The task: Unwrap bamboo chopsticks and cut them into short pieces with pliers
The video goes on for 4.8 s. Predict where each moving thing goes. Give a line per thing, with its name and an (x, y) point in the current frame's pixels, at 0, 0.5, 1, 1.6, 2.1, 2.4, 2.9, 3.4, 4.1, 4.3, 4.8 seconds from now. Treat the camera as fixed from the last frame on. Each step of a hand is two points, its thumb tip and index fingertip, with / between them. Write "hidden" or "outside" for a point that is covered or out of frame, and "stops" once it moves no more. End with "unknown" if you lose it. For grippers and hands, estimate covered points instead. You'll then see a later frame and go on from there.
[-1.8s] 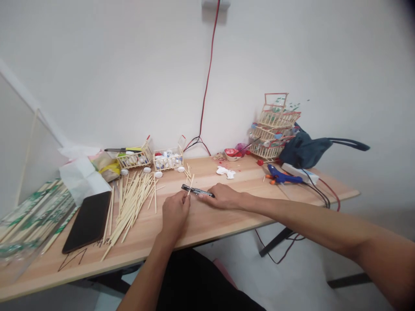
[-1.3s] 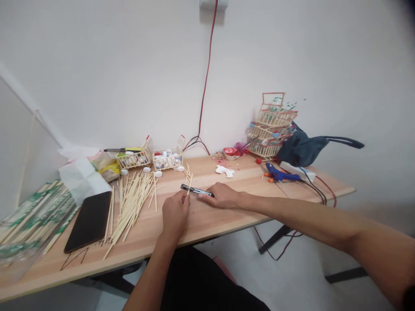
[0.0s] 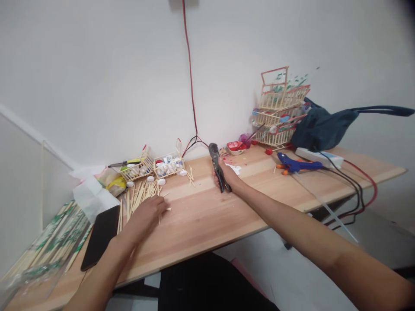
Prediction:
black cutting pliers: (218, 167) (217, 166) (217, 166) (208, 164) (207, 166) (206, 165) (207, 163) (208, 164) (200, 176) (200, 175) (209, 163)
bunch of short bamboo pieces: (166, 208) (161, 205) (171, 206) (209, 184) (207, 188) (203, 183) (198, 185) (199, 185) (207, 192) (207, 193) (210, 186)
left hand: (166, 210)/(170, 213) (162, 206)/(157, 216) (168, 209)/(167, 214) (213, 183)/(209, 187) (209, 185)/(210, 188) (208, 187)/(207, 188) (202, 187)/(200, 188) (202, 188)/(201, 188) (211, 191)/(209, 189) (212, 192)/(210, 190) (214, 194)/(212, 191)
right hand: (220, 156)/(214, 174) (218, 157)/(213, 175) (217, 157)/(212, 175) (205, 178)/(205, 178) (206, 178)/(207, 179) (206, 178)/(204, 178) (207, 175)/(205, 175) (207, 175)/(205, 175) (205, 186)/(210, 185) (204, 185)/(210, 185) (208, 179)/(211, 179)

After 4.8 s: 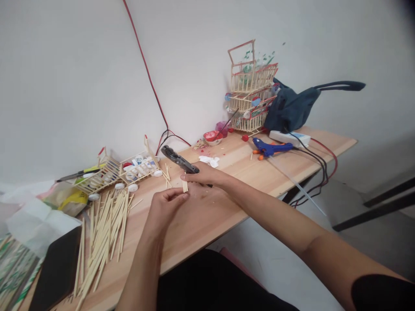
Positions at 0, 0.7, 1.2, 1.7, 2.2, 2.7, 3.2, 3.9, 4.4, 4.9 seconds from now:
black cutting pliers: (181, 162) (183, 162) (178, 164) (177, 166) (187, 169) (181, 203) (179, 205) (180, 205) (187, 212) (181, 212)
bunch of short bamboo pieces: (185, 187) (185, 186) (183, 188) (182, 189) (163, 191) (161, 209) (158, 213) (163, 215) (171, 223) (164, 238)
left hand: (190, 195)/(188, 191) (185, 189)/(189, 193) (185, 187)/(189, 189) (186, 188)/(187, 191) (170, 195)/(173, 199) (169, 217)/(172, 223) (164, 222)/(170, 225) (171, 220)/(173, 231) (181, 229)/(180, 238) (171, 246)/(174, 250)
right hand: (182, 179)/(186, 178) (180, 178)/(190, 179) (179, 179)/(184, 180) (179, 181)/(183, 182) (182, 174)/(190, 184) (179, 214)/(194, 219) (175, 216)/(196, 222) (181, 219)/(207, 216) (188, 222)/(213, 220) (182, 222)/(205, 219)

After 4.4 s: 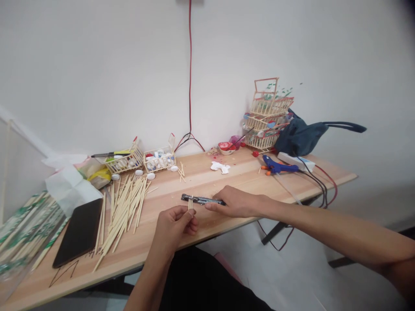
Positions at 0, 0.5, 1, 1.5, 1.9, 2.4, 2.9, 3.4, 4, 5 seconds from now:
black cutting pliers: (203, 200) (196, 201) (206, 160) (209, 162) stops
pile of unwrapped bamboo chopsticks: (125, 208) (125, 208) (125, 208) (125, 208) (125, 208) (125, 208) (125, 208) (125, 208) (125, 208) (121, 199)
bunch of short bamboo pieces: (191, 205) (182, 217) (169, 198) (173, 187) (170, 190) stops
left hand: (200, 210)/(196, 219) (189, 222)/(188, 229) (173, 200)/(171, 208) (172, 192)/(171, 194) (151, 185)/(153, 192) (149, 190)/(155, 186) (158, 187)/(159, 190) (163, 188)/(161, 192) (161, 185)/(160, 188) (133, 204)/(122, 190)
right hand: (205, 207)/(223, 212) (198, 208)/(214, 212) (208, 150)/(202, 167) (212, 151)/(204, 167) stops

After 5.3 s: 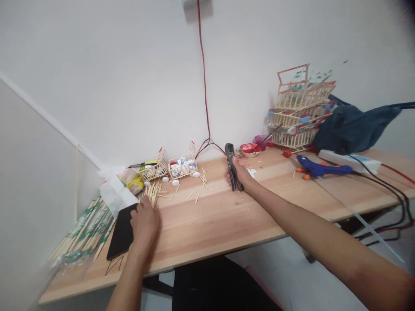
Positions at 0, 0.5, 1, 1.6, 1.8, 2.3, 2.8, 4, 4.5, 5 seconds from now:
pile of unwrapped bamboo chopsticks: (147, 209) (139, 215) (141, 213) (147, 215) (143, 217) (148, 212) (140, 216) (141, 213) (152, 210) (152, 210)
left hand: (150, 210)/(146, 199) (141, 212)/(139, 196) (143, 206)/(141, 196) (148, 208)/(147, 194) (144, 209)/(137, 194) (157, 208)/(142, 196) (145, 217)/(142, 205) (147, 200)/(149, 196) (154, 200)/(158, 202) (170, 194)/(172, 193)

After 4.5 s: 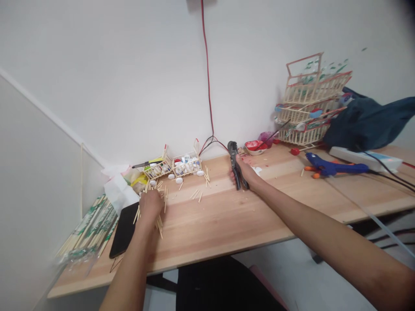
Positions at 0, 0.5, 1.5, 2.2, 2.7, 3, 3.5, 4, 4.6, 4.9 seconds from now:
single bamboo chopstick: hidden (168, 226) (180, 226) (180, 226) (180, 226) (180, 226) (180, 226) (180, 226) (180, 226) (172, 213)
left hand: (157, 200)/(161, 201) (173, 193)/(175, 192) (186, 189)/(186, 193) (191, 195)/(188, 198) (162, 192)/(162, 190) (167, 208)/(168, 206) (155, 212)/(155, 212) (156, 214)/(158, 217) (177, 209)/(175, 215) (170, 211)/(170, 216)

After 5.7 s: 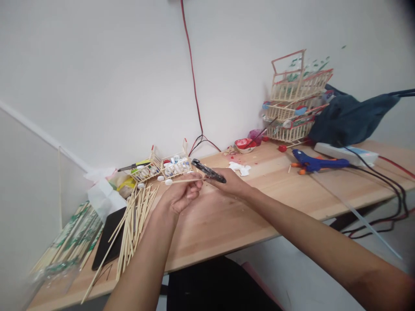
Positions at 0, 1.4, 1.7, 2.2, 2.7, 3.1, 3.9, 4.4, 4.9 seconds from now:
black cutting pliers: (209, 172) (217, 162) (217, 163) (217, 163) (217, 163) (205, 177) (200, 209) (204, 203) (202, 206)
bunch of short bamboo pieces: (188, 197) (188, 197) (188, 197) (199, 196) (203, 197) stops
single bamboo chopstick: (186, 181) (208, 159) (209, 159) (210, 160) (210, 160) (196, 182) (144, 227) (146, 224) (144, 223)
left hand: (201, 178)/(199, 177) (170, 195)/(173, 199) (180, 202)/(180, 199) (198, 199)/(198, 202) (188, 203)/(191, 207) (185, 201)/(185, 196) (151, 224)/(156, 235) (152, 226)/(158, 233) (153, 227)/(158, 236)
right hand: (206, 180)/(206, 182) (211, 171)/(214, 176) (211, 171)/(215, 176) (211, 171)/(215, 176) (211, 171)/(217, 177) (200, 189)/(206, 193) (213, 214)/(211, 208) (218, 205)/(218, 200) (218, 205)/(216, 204)

